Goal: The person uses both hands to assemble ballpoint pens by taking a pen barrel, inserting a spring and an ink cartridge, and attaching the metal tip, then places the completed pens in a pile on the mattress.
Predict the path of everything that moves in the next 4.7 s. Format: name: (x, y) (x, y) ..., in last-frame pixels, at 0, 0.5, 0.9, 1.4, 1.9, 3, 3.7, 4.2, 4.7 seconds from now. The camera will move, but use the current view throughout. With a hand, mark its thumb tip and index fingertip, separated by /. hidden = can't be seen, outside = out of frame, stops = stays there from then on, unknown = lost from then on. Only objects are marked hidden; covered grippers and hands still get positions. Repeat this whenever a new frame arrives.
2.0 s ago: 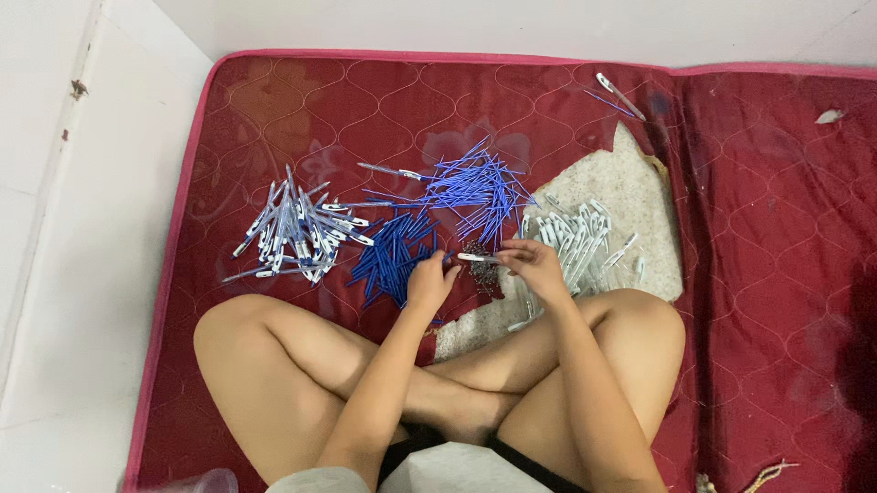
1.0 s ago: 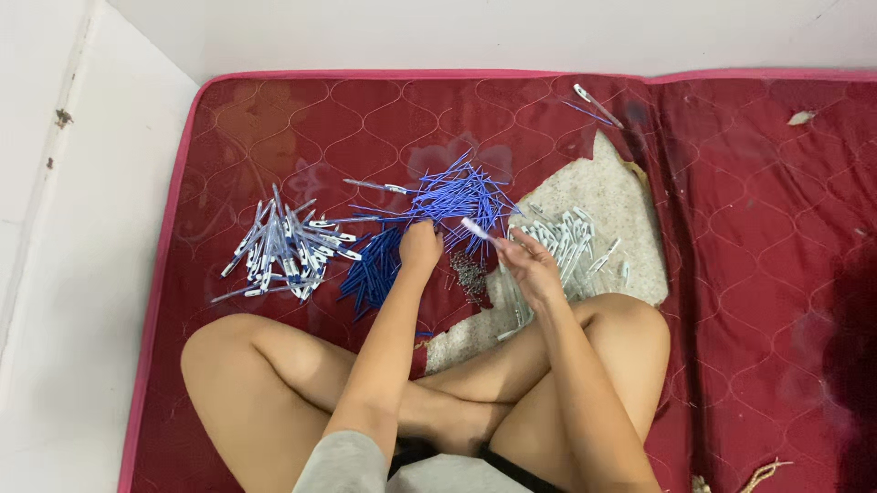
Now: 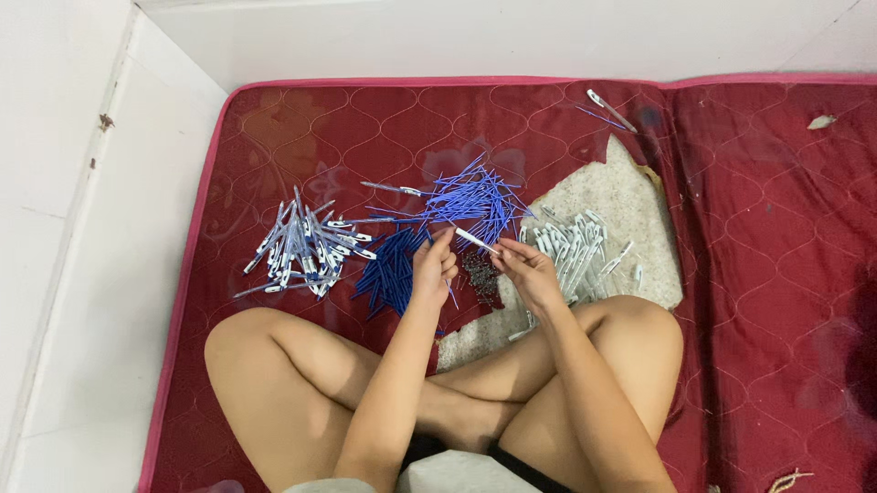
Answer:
clear pen barrel with white clip: (485, 246) (484, 251) (492, 237) (495, 227) (495, 263) (483, 270) (467, 287) (466, 285) (484, 267)
thin blue ink refill: (449, 283) (444, 281) (439, 247) (442, 251) (445, 255) (423, 255) (423, 273) (429, 274) hidden
dark blue plastic pen tube: (428, 237) (422, 232) hidden hidden hidden hidden (375, 244) (381, 247) (451, 258)
left hand: (453, 227)/(451, 230) (429, 220)/(453, 228) (457, 249)/(451, 242) (471, 252)/(468, 247) (450, 256)/(445, 252) (442, 243)/(447, 244) (354, 236)/(388, 255) (362, 237)/(394, 257) (442, 248)/(456, 246)
right hand: (502, 250)/(499, 238) (503, 255)/(499, 238) (518, 242)/(510, 228) (513, 245)/(510, 223) (495, 260)/(491, 259) (480, 270)/(473, 263) (461, 288)/(455, 279) (461, 291)/(456, 278) (478, 273)/(476, 257)

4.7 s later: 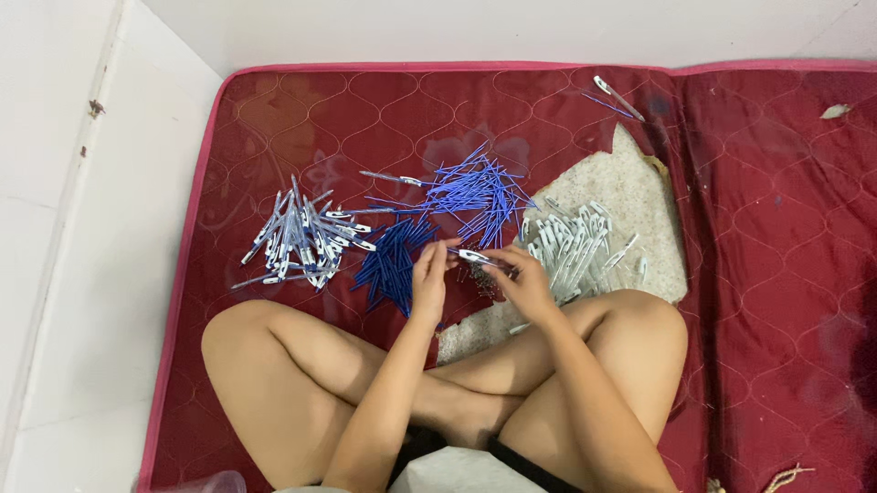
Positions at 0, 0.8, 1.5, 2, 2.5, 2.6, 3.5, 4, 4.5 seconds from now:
clear pen barrel with white clip: (486, 262) (484, 282) hidden hidden hidden hidden hidden hidden hidden
clear pen barrel with white clip: hidden hidden hidden hidden (504, 258) (485, 266) (504, 246) (492, 248) (472, 254)
left hand: (444, 241)/(459, 240) (457, 287)/(456, 282) (307, 236)/(276, 238) (473, 281)/(464, 270) (467, 260)/(469, 255) (461, 256)/(461, 241) (471, 262)/(478, 253) (463, 261)/(466, 254) (451, 233)/(453, 239)
right hand: (481, 268)/(478, 251) (479, 289)/(476, 279) (524, 273)/(534, 269) (521, 268)/(530, 269) (498, 261)/(499, 252) (485, 264)/(478, 259) (527, 231)/(527, 233) (510, 235)/(510, 236) (484, 269)/(480, 254)

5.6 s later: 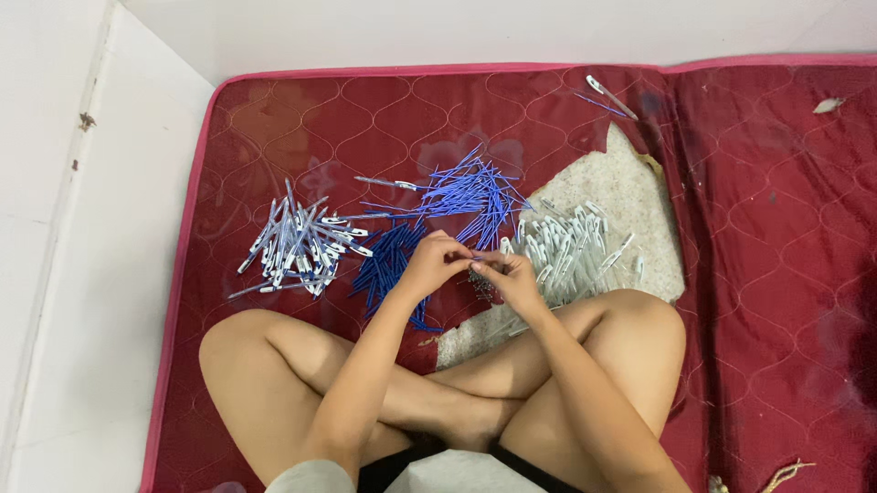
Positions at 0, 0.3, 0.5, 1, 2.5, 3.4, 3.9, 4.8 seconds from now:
clear pen barrel with white clip: (480, 259) (515, 244) (514, 243) (516, 239) (516, 242) (487, 262) (485, 264) (479, 271)
thin blue ink refill: hidden (486, 255) (485, 257) (486, 261) (481, 258) (436, 251) (436, 252) hidden
dark blue plastic pen tube: hidden hidden hidden (435, 250) (446, 270) (387, 248) (387, 250) hidden
left hand: (471, 264)/(473, 257) (439, 251)/(423, 243) (444, 257)/(425, 251) (441, 251)/(429, 249) (447, 258)/(447, 263) (400, 243)/(384, 238) (398, 244)/(384, 239) (448, 261)/(458, 259)
right hand: (468, 264)/(471, 254) (504, 237)/(504, 238) (502, 238)/(499, 241) (504, 242)/(505, 245) (503, 239)/(499, 236) (479, 263)/(476, 256) (477, 268)/(473, 262) (472, 275)/(472, 266)

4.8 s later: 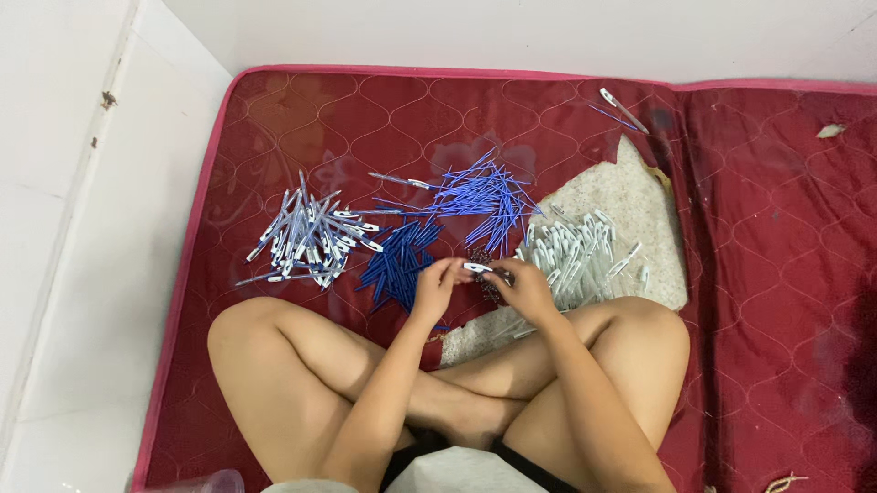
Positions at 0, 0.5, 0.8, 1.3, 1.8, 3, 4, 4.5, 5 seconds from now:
clear pen barrel with white clip: (491, 271) (492, 282) (491, 282) (489, 281) (488, 281) (373, 199) stops
clear pen barrel with white clip: hidden hidden hidden hidden hidden hidden (511, 255) (499, 255) (490, 258)
left hand: (461, 259)/(471, 257) (470, 271)/(464, 291) (472, 275)/(465, 280) (462, 270)/(456, 286) (463, 263)/(462, 293) (476, 284)/(471, 272) (476, 269)/(479, 260) (470, 267)/(470, 261) (474, 240)/(474, 233)
right hand: (485, 274)/(485, 265) (485, 284)/(482, 277) (485, 284)/(478, 278) (490, 289)/(488, 277) (487, 293)/(484, 280) (499, 344)/(496, 336) (529, 243)/(532, 242) (516, 243)/(519, 244) (493, 265)/(485, 247)

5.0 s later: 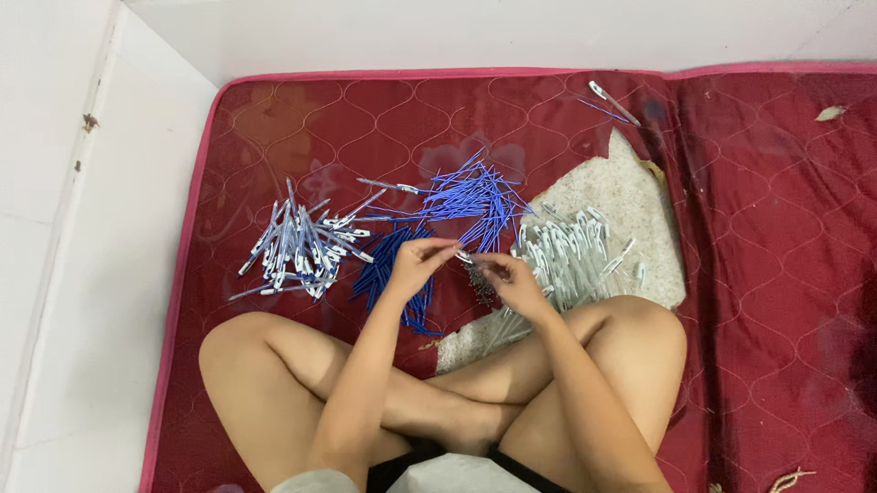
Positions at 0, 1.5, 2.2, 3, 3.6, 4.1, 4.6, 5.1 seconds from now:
clear pen barrel with white clip: (477, 264) (514, 253) (517, 252) (517, 255) (500, 256) (494, 267) (499, 270) (500, 271)
thin blue ink refill: hidden (469, 279) (480, 272) (479, 273) (472, 282) (452, 268) (456, 273) (457, 273)
left hand: (459, 247)/(460, 239) (439, 295)/(434, 292) (447, 285)/(445, 282) (448, 286)/(446, 283) (462, 300)/(466, 282) (440, 271)/(440, 273) stops
right hand: (481, 271)/(472, 253) (498, 251)/(493, 268) (521, 244)/(507, 254) (512, 248)/(500, 259) (483, 266)/(479, 275) (493, 262)/(486, 265) (499, 263)/(496, 269) (500, 265)/(500, 272)

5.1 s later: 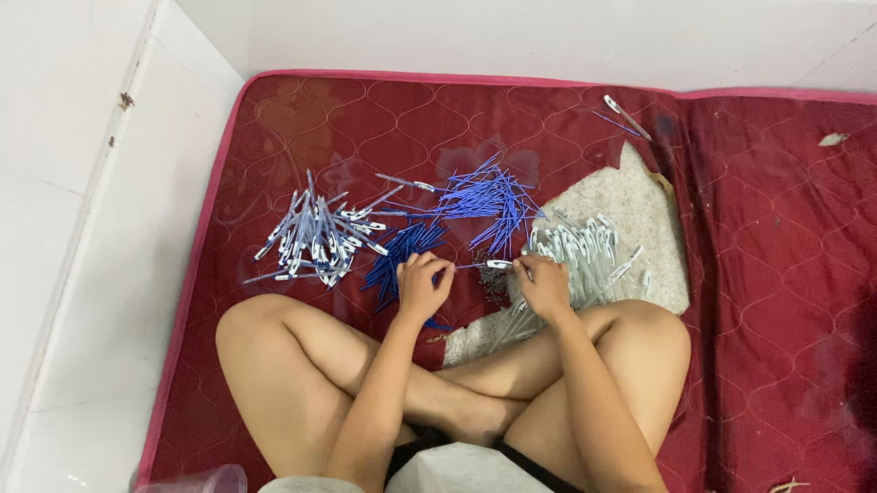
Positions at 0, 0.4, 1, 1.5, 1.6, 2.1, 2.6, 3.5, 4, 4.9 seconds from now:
clear pen barrel with white clip: (513, 267) (508, 270) (492, 277) (498, 275) (497, 277) (495, 282) (496, 288) (498, 291) (497, 291) hidden
dark blue plastic pen tube: (438, 274) (440, 275) (456, 271) (468, 268) hidden hidden hidden hidden hidden hidden
left hand: (455, 266)/(453, 269) (458, 269)/(454, 272) (474, 274)/(480, 266) (466, 266)/(472, 261) (468, 269)/(474, 268) (470, 270)/(470, 291) (473, 284)/(472, 293) (475, 286)/(472, 299) (479, 282)/(482, 285) (449, 256)/(444, 247)
right hand: (514, 260)/(512, 268) (509, 263)/(509, 270) (482, 293)/(481, 286) (495, 278)/(495, 271) (493, 279)/(493, 274) (492, 288)/(489, 282) (492, 294)/(488, 287) (490, 295)/(486, 287) (489, 295)/(484, 289) (513, 323)/(508, 316)

